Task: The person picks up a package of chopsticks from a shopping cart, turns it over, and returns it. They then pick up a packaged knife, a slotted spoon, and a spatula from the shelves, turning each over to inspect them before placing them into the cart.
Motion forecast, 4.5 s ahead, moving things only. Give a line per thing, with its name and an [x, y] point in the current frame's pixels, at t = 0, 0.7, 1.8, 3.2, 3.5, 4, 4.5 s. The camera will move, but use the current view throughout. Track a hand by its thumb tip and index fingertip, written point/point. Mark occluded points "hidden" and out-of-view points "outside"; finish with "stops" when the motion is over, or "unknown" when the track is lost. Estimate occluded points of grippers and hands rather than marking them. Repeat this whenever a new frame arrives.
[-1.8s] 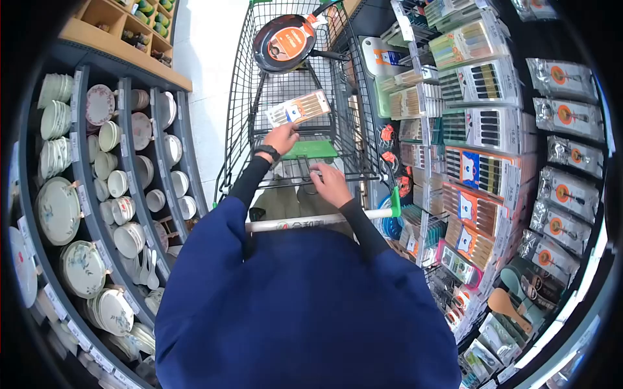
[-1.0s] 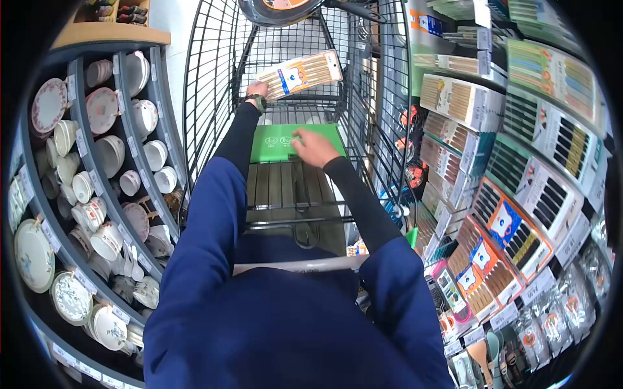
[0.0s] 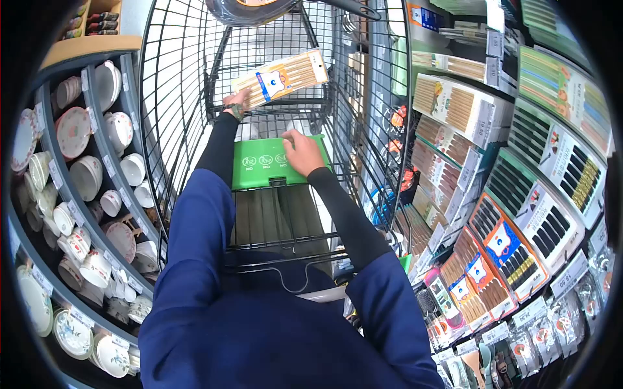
package of wooden chopsticks: [280, 79] [287, 95] [408, 319] [445, 308] [457, 295] stops
wire shopping cart with green trim: [275, 122] [305, 132] [305, 132] [305, 132] [305, 132] [305, 132] [279, 141]
left hand: [250, 85]/[246, 95] [240, 141]/[242, 112] [410, 346]/[411, 330] [466, 331]/[470, 322] [463, 319]/[471, 305] [290, 314]/[283, 313] [252, 312]/[235, 302]
right hand: [285, 142]/[286, 137] [340, 216]/[325, 196] [426, 347]/[431, 337] [451, 342]/[457, 331] [436, 331]/[442, 325] [387, 334]/[399, 330] [344, 297]/[353, 282]

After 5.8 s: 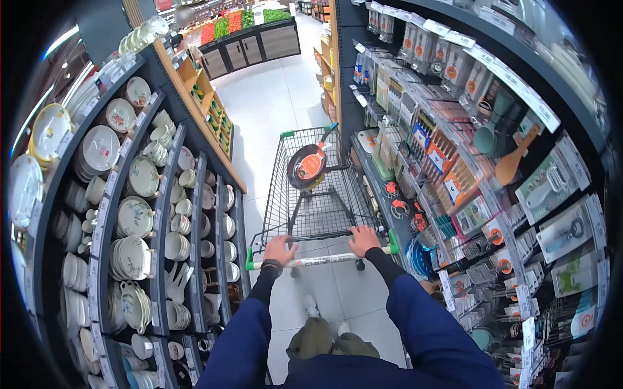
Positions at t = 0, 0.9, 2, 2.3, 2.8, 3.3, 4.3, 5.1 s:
wire shopping cart with green trim: [316, 196] [344, 297] [367, 378] [385, 388] outside [396, 383] outside outside
left hand: [297, 245]/[290, 238] [321, 344]/[314, 334] outside outside outside outside outside outside
right hand: [349, 240]/[352, 229] [399, 327]/[400, 326] outside outside outside outside outside outside

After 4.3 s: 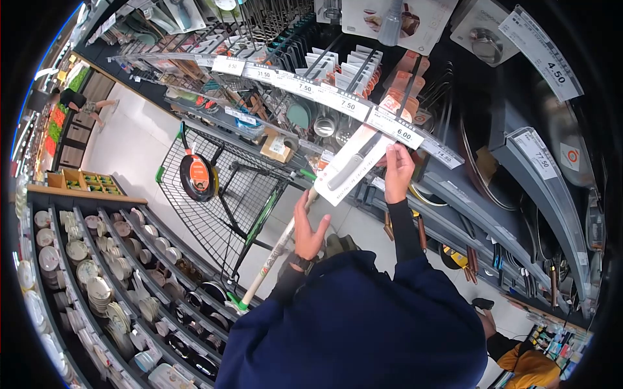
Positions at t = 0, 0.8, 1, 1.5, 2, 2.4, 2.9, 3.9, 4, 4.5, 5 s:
packaged knife: [356, 160] [312, 187] [309, 190] [308, 194] [308, 194] [310, 195] [311, 197] [306, 197] stops
left hand: [328, 217]/[307, 192] [308, 228]/[311, 214] [305, 231]/[309, 216] [307, 236]/[310, 220] [307, 240]/[308, 224] [323, 255]/[310, 224] [332, 259]/[313, 222] [330, 258]/[306, 219] [329, 258]/[306, 219] unknown
right hand: [390, 147]/[385, 147] [321, 170]/[317, 169] [308, 181]/[305, 176] [305, 186]/[302, 180] [306, 186]/[303, 178] [312, 183]/[304, 174] [311, 184]/[304, 182] [307, 183]/[298, 181] stops

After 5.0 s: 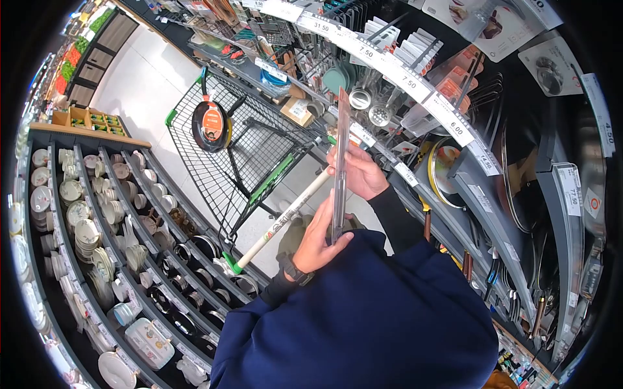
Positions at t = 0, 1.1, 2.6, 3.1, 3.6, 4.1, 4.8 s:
wire shopping cart with green trim: [243, 156] [243, 156] [243, 156] [224, 146] [226, 130] [226, 122] [224, 127]
packaged knife: [341, 166] [313, 157] [227, 180] [236, 155] [253, 156] [262, 147] [244, 146]
left hand: [350, 235]/[336, 190] [318, 211]/[280, 182] [218, 193]/[243, 180] [240, 171]/[228, 167] [247, 166]/[245, 163] [252, 160]/[244, 155] [236, 170]/[239, 162]
right hand: [348, 153]/[335, 145] [315, 153]/[314, 142] [296, 182]/[301, 172] [295, 195]/[301, 181] [282, 169]/[287, 161] [281, 166]/[286, 159] [284, 150]/[293, 148]

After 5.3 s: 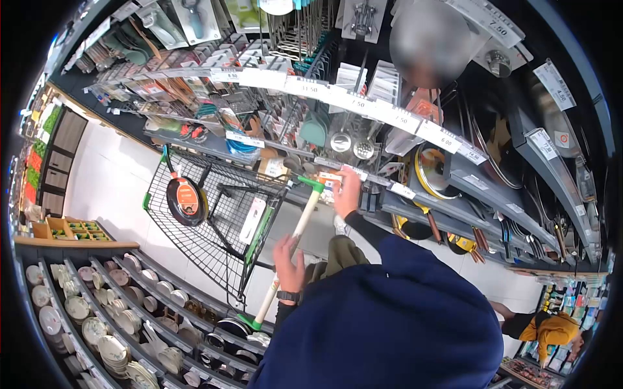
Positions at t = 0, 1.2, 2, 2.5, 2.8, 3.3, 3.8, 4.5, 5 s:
wire shopping cart with green trim: [224, 214] [217, 226] stops
metal slotted spoon with card label: hidden [369, 136] [340, 187] [294, 202] [280, 202] [278, 199] [281, 194] [285, 193] [292, 188]
left hand: [299, 252]/[294, 239] [271, 282]/[258, 288] [259, 273]/[245, 269] [304, 262]/[303, 251] [300, 260]/[299, 247] [300, 262]/[302, 247] [304, 262]/[300, 244] [304, 259]/[307, 249] [303, 259]/[303, 246]
right hand: [336, 183]/[339, 174] [370, 137]/[375, 136] [337, 192]/[336, 192] [293, 211]/[290, 211] [288, 223]/[279, 224] [290, 225]/[280, 228] [293, 224]/[283, 225] stops

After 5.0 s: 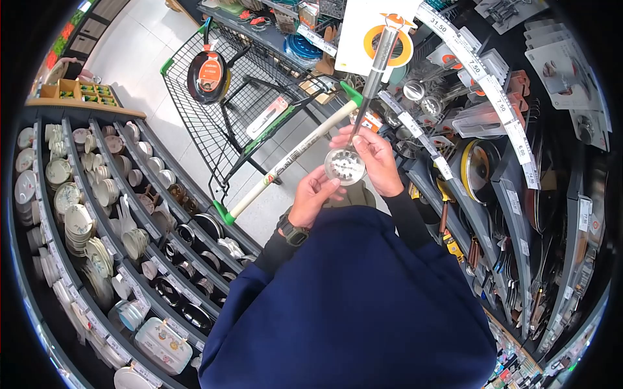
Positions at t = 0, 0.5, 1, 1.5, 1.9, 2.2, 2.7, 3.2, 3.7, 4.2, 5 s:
left hand: [338, 180]/[341, 165] [338, 179]/[339, 156] [335, 178]/[336, 154] [333, 175]/[333, 153] [333, 176]/[331, 156] [331, 176]/[329, 156] [326, 174]/[327, 160] [329, 172]/[331, 159] [328, 173]/[332, 161] [329, 177]/[335, 161] [328, 175]/[330, 156]

